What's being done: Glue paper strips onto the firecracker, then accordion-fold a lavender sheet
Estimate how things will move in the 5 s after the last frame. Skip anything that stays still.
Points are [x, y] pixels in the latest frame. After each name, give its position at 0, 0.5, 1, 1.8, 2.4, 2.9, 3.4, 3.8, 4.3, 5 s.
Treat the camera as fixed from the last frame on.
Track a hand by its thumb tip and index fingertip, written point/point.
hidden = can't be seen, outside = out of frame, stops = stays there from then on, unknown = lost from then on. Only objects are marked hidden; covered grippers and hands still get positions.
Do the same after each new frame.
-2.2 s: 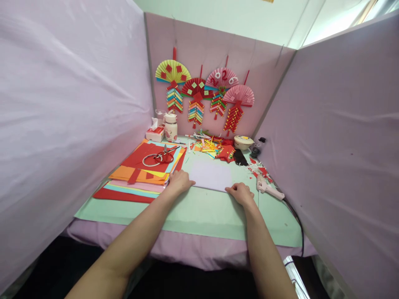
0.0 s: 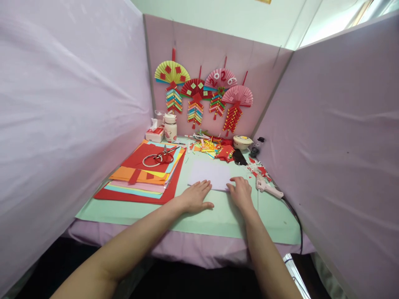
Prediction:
left hand: [214, 205]/[213, 185] [215, 207]/[213, 185] [207, 206]/[205, 184] [208, 198]/[204, 187] [206, 185]/[206, 185] [205, 182]/[204, 183] [203, 179]/[203, 181] [204, 178]/[201, 180] [201, 177]/[197, 178] [197, 175]/[195, 176]
right hand: [227, 184]/[228, 181] [210, 197]/[212, 185] [218, 199]/[223, 186] [222, 194]/[222, 187] [214, 184]/[214, 185] [211, 179]/[210, 183] [210, 179]/[213, 183] [212, 179]/[213, 182] [218, 178]/[216, 181] [223, 176]/[220, 180]

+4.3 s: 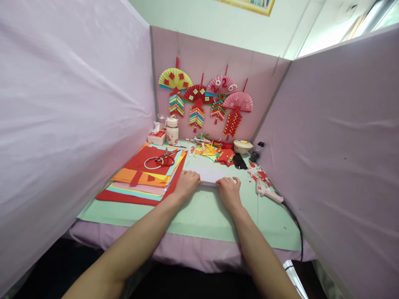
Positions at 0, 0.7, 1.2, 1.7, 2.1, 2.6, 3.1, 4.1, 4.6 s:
left hand: [202, 181]/[198, 182] [198, 178]/[195, 180] [193, 176]/[195, 178] [189, 174]/[191, 176] [192, 175]/[194, 171] [203, 181]/[204, 183] [207, 185]/[206, 187] [207, 184]/[207, 187] [207, 185]/[202, 185]
right hand: [219, 182]/[216, 185] [223, 180]/[221, 185] [226, 178]/[228, 185] [231, 178]/[230, 184] [231, 179]/[229, 183] [216, 185]/[217, 178] [213, 185]/[211, 187] [214, 186]/[211, 189] [213, 184]/[216, 190]

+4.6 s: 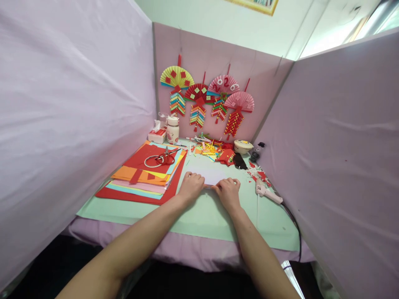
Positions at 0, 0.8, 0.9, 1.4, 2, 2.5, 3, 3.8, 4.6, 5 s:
lavender paper sheet: [208, 174] [209, 173] [209, 172] [210, 173] [212, 165] [225, 173] [205, 171] [209, 177] stops
left hand: [207, 185]/[202, 184] [200, 179]/[196, 181] [198, 179]/[196, 181] [193, 173]/[190, 176] [194, 172]/[195, 173] [209, 188]/[205, 191] [210, 189]/[214, 187] [202, 189]/[201, 190] [195, 186]/[191, 188] [194, 185]/[187, 187]
right hand: [213, 183]/[216, 189] [222, 180]/[224, 186] [223, 180]/[223, 185] [229, 178]/[230, 185] [231, 176]/[235, 181] [225, 177]/[227, 186] [216, 186]/[214, 187] [213, 191]/[213, 193] [222, 190]/[224, 195] [222, 190]/[226, 195]

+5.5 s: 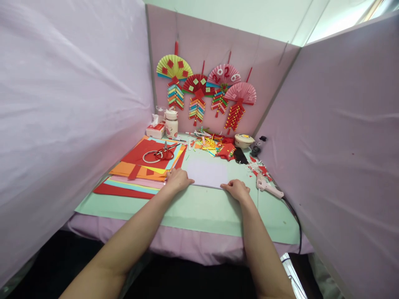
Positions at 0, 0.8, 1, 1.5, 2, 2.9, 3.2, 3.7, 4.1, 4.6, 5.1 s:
left hand: [194, 181]/[186, 182] [194, 181]/[186, 180] [194, 181]/[185, 180] [200, 182]/[203, 179] [210, 200]/[210, 183] [208, 200]/[200, 181] [208, 199]/[194, 179] [210, 194]/[196, 182] [206, 183]/[204, 184] stops
right hand: [222, 185]/[227, 190] [222, 186]/[229, 190] [223, 185]/[228, 191] [225, 186]/[232, 190] [220, 184]/[216, 181] [217, 191]/[217, 192] [222, 192]/[222, 193] [218, 186]/[218, 184] [212, 181]/[211, 184] stops

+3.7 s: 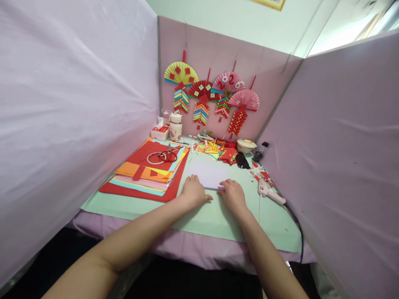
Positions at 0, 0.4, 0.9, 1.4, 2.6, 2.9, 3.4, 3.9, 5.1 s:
left hand: [212, 197]/[198, 184] [208, 185]/[206, 187] [209, 184]/[208, 185] [209, 184]/[208, 185] [206, 180]/[206, 182] [206, 178]/[203, 179] [200, 175]/[201, 178] [195, 173]/[197, 175] [190, 171]/[192, 173]
right hand: [220, 189]/[220, 187] [214, 184]/[213, 187] [212, 183]/[211, 184] [213, 182]/[212, 185] [217, 180]/[216, 183] [219, 179]/[221, 184] [222, 178]/[222, 183] [227, 179]/[225, 183] [233, 179]/[229, 180]

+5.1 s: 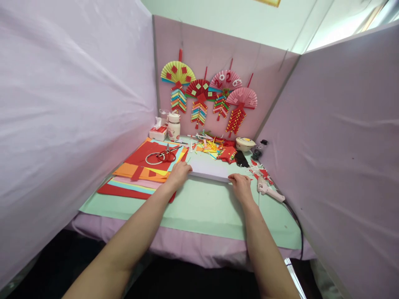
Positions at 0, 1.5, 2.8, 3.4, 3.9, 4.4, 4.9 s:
left hand: [189, 171]/[191, 173] [210, 179]/[209, 181] [210, 182]/[211, 182] [210, 182]/[210, 184] [211, 181]/[207, 181] [206, 179]/[206, 181] [201, 177]/[201, 180]
right hand: [232, 178]/[228, 179] [215, 180]/[212, 180] [216, 180]/[214, 183] [216, 181]/[214, 184] [215, 179]/[217, 184] [219, 179]/[217, 183] [222, 178]/[220, 182]

